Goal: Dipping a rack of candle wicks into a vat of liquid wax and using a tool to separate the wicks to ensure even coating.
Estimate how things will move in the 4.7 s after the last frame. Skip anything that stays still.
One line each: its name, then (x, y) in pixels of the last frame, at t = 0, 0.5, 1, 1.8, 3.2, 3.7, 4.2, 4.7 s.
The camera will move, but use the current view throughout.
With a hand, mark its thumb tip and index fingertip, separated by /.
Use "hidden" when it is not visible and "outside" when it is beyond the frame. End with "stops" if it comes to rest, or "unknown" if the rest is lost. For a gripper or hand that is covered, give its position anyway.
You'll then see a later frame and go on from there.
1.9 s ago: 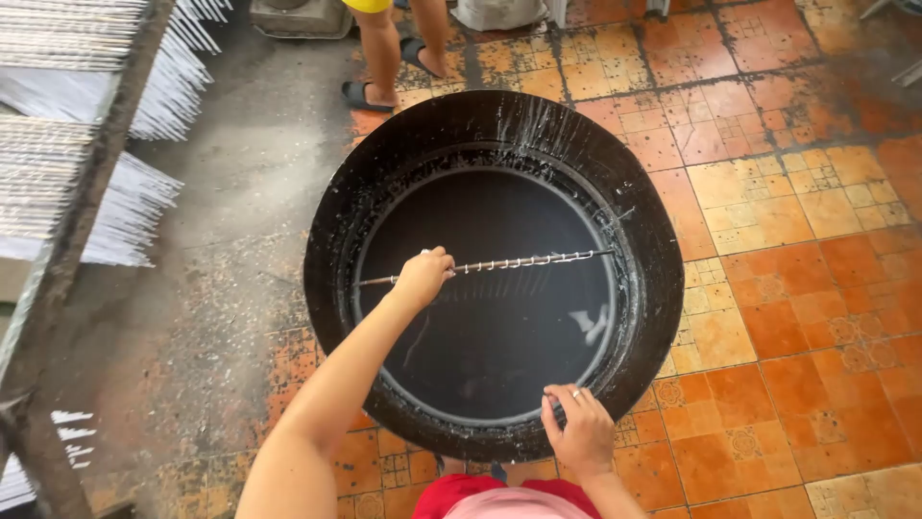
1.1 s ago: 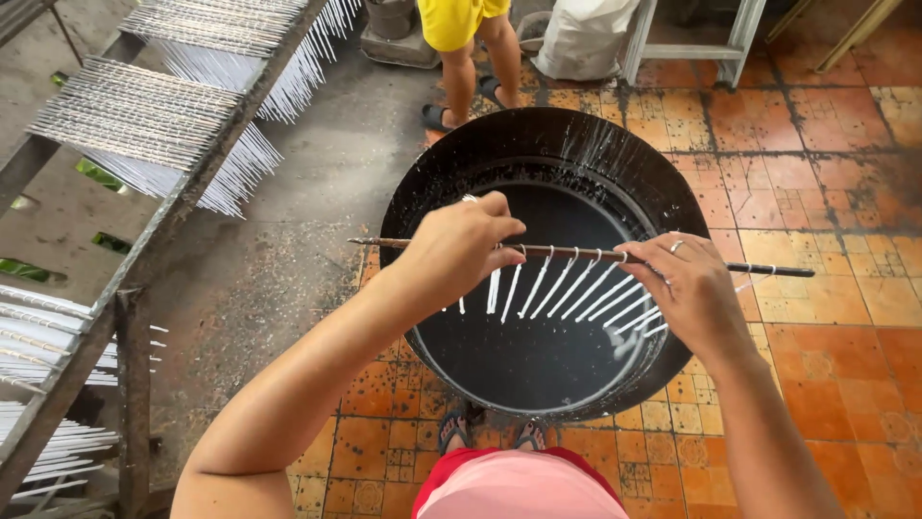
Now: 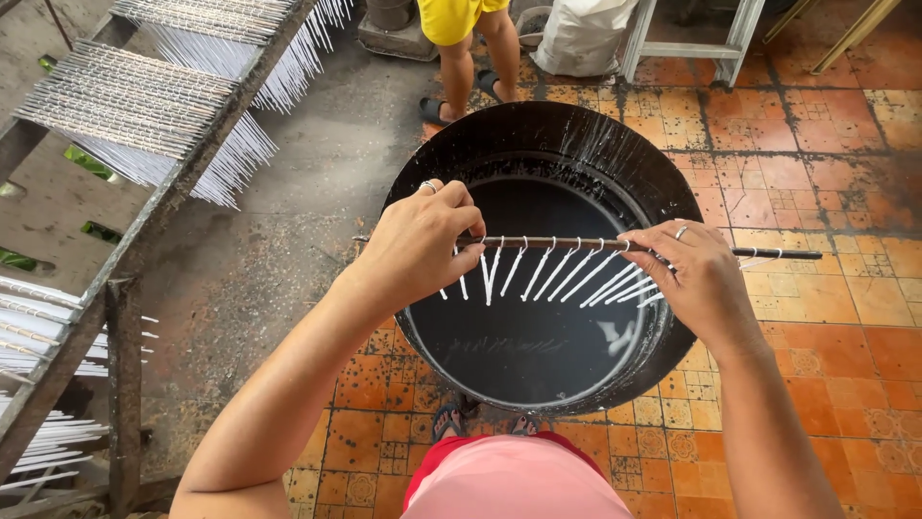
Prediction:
wooden rod with hanging white candle wicks: (579, 247) (588, 240) (590, 226) (599, 215) (602, 216) (591, 240) (604, 261) (626, 283)
left hand: (479, 243)/(473, 237) (503, 255)/(500, 254) (492, 286)/(486, 240) (488, 301)/(484, 266) (500, 284)/(491, 250) (507, 234)/(510, 213) (511, 262)/(514, 240) (561, 279)/(550, 270)
right hand: (630, 256)/(624, 237) (636, 251)/(635, 233) (645, 244)/(649, 220) (657, 237)/(665, 210) (659, 240)/(660, 210) (649, 262)/(650, 234) (660, 279)/(657, 255) (664, 300)/(660, 277)

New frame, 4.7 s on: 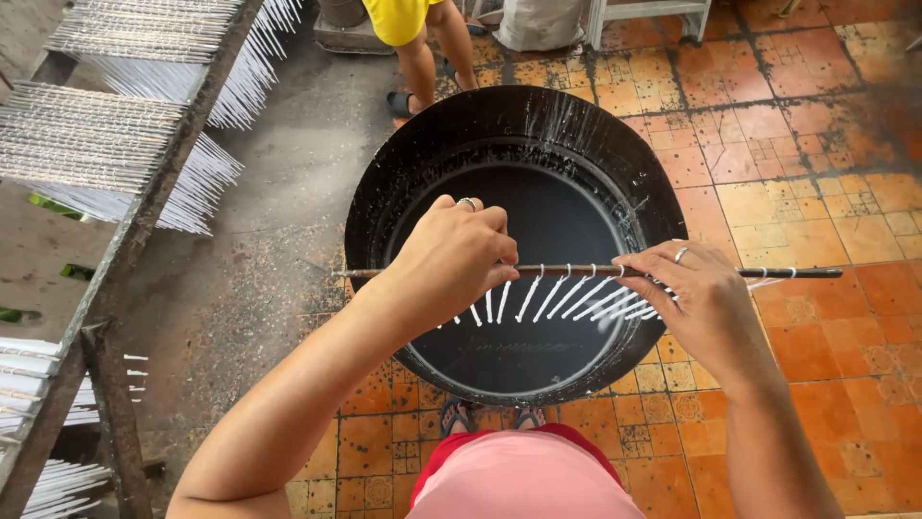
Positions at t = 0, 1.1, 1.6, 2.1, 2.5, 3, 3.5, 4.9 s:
wooden rod with hanging white candle wicks: (583, 272) (499, 219) (505, 264) (506, 223) (516, 199) (527, 245) (516, 241) (501, 218)
left hand: (518, 277)/(506, 269) (490, 225)/(482, 221) (491, 269)/(488, 267) (493, 228)/(486, 227) (501, 205)/(493, 203) (509, 254)/(495, 254) (499, 247)/(492, 241) (490, 223)/(482, 221)
right hand: (623, 286)/(617, 262) (547, 346)/(553, 339) (552, 338)/(550, 340) (551, 345)/(551, 346) (552, 356)/(551, 362) (547, 365)/(553, 378) (547, 360)/(558, 380) (551, 354)/(561, 371)

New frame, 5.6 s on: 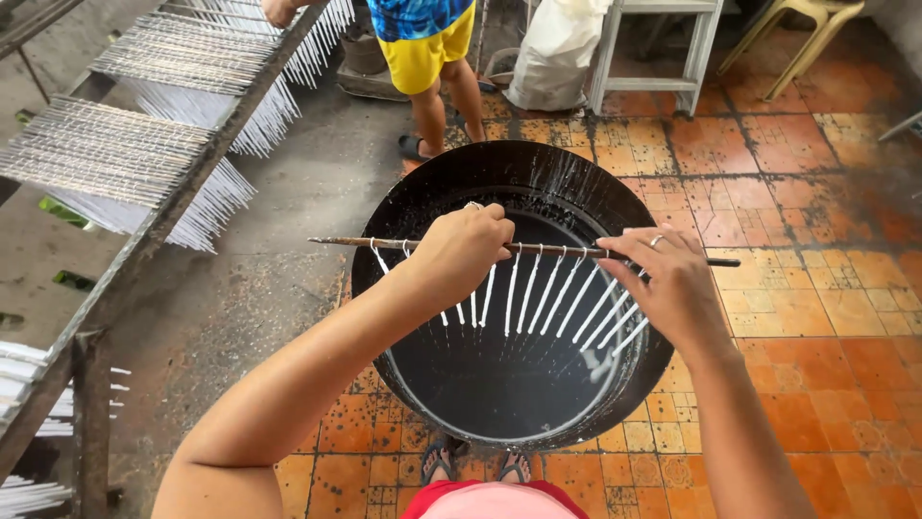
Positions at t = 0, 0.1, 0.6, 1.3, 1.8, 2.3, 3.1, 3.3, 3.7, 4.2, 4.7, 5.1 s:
wooden rod with hanging white candle wicks: (524, 251) (525, 254) (533, 259) (509, 223) (504, 296) (501, 269) (517, 240) (514, 242) (502, 230) (493, 257) (497, 280) (501, 251)
left hand: (501, 256)/(495, 248) (502, 260)/(497, 250) (506, 268)/(491, 266) (496, 221)/(492, 222) (490, 300)/(487, 297) (493, 271)/(488, 271) (498, 240)/(488, 241) (497, 246)/(489, 242) (489, 231)/(483, 230) (485, 262)/(480, 259) (486, 283)/(483, 285) (492, 252)/(487, 253)
right hand: (604, 267)/(607, 247) (607, 270)/(610, 252) (621, 273)/(614, 249) (542, 395)/(544, 380) (547, 387)/(548, 389) (546, 391)/(549, 390) (543, 402)/(548, 404) (543, 399)/(547, 397) (547, 396)/(548, 391) stops

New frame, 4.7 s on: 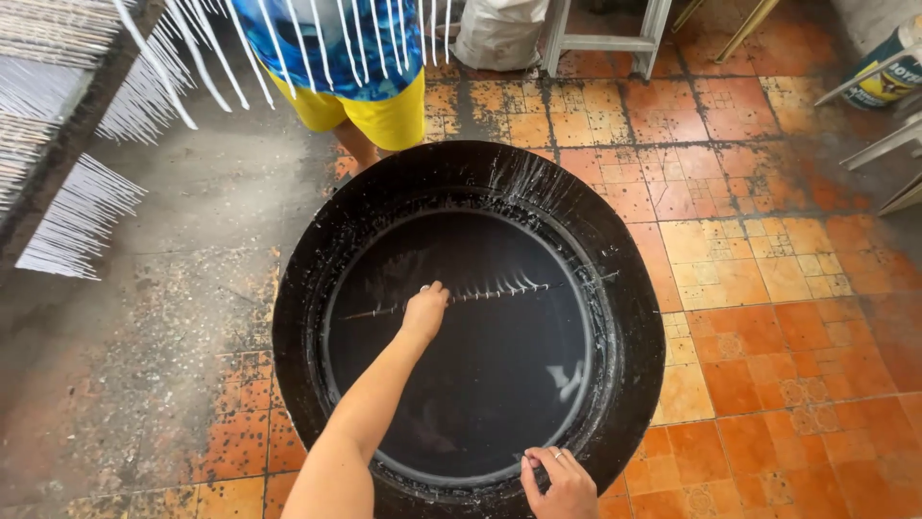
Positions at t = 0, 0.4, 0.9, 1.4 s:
wooden rod with hanging white candle wicks: (455, 298) (460, 283) (503, 336) (545, 376)
left hand: (443, 303)/(440, 305) (449, 284)/(443, 286) (477, 337)/(471, 335) (504, 371)/(491, 369)

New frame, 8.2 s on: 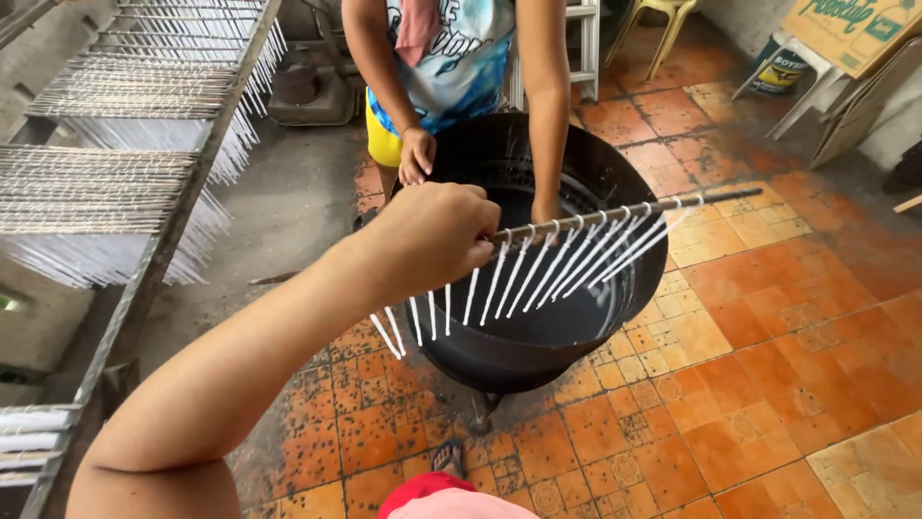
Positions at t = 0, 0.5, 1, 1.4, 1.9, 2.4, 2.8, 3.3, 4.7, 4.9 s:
wooden rod with hanging white candle wicks: (516, 236) (585, 185) (562, 221) (525, 220) (508, 278) (505, 272) (519, 222) (578, 201) (515, 188) (503, 204)
left hand: (486, 246)/(478, 245) (555, 194)/(548, 186) (524, 236)/(539, 228) (498, 231)/(507, 228) (487, 287)/(491, 283) (487, 278)/(490, 274) (508, 228)/(503, 224) (558, 207)/(554, 205) (505, 197)/(502, 190) (494, 212)/(490, 206)

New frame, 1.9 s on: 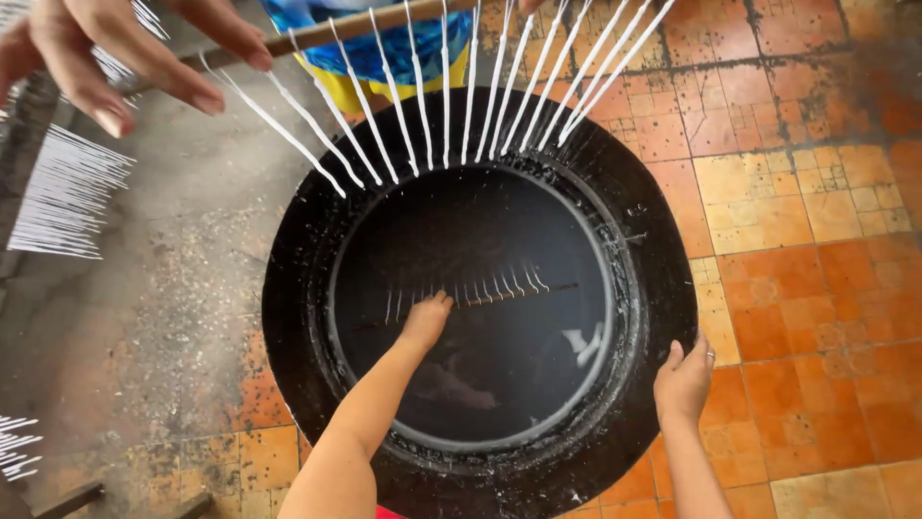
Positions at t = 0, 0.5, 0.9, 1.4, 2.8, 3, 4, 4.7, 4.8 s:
wooden rod with hanging white candle wicks: (470, 303) (466, 298) (464, 298) (503, 423) (466, 246) (460, 238) (459, 258) (480, 266) (482, 285)
left hand: (440, 313)/(445, 308) (441, 303)/(446, 298) (445, 305)/(440, 297) (458, 442)/(454, 431) (448, 257)/(442, 250) (445, 248)/(439, 241) (444, 262)/(442, 264) (450, 280)/(439, 274) (455, 298)/(442, 293)
right hand: (681, 343)/(701, 333) (681, 341)/(703, 328) (679, 343)/(717, 326) (562, 420)/(555, 397) (647, 344)/(712, 325) (663, 334)/(720, 321) (686, 327)/(727, 314) (691, 324)/(737, 312) (704, 330)/(752, 313)

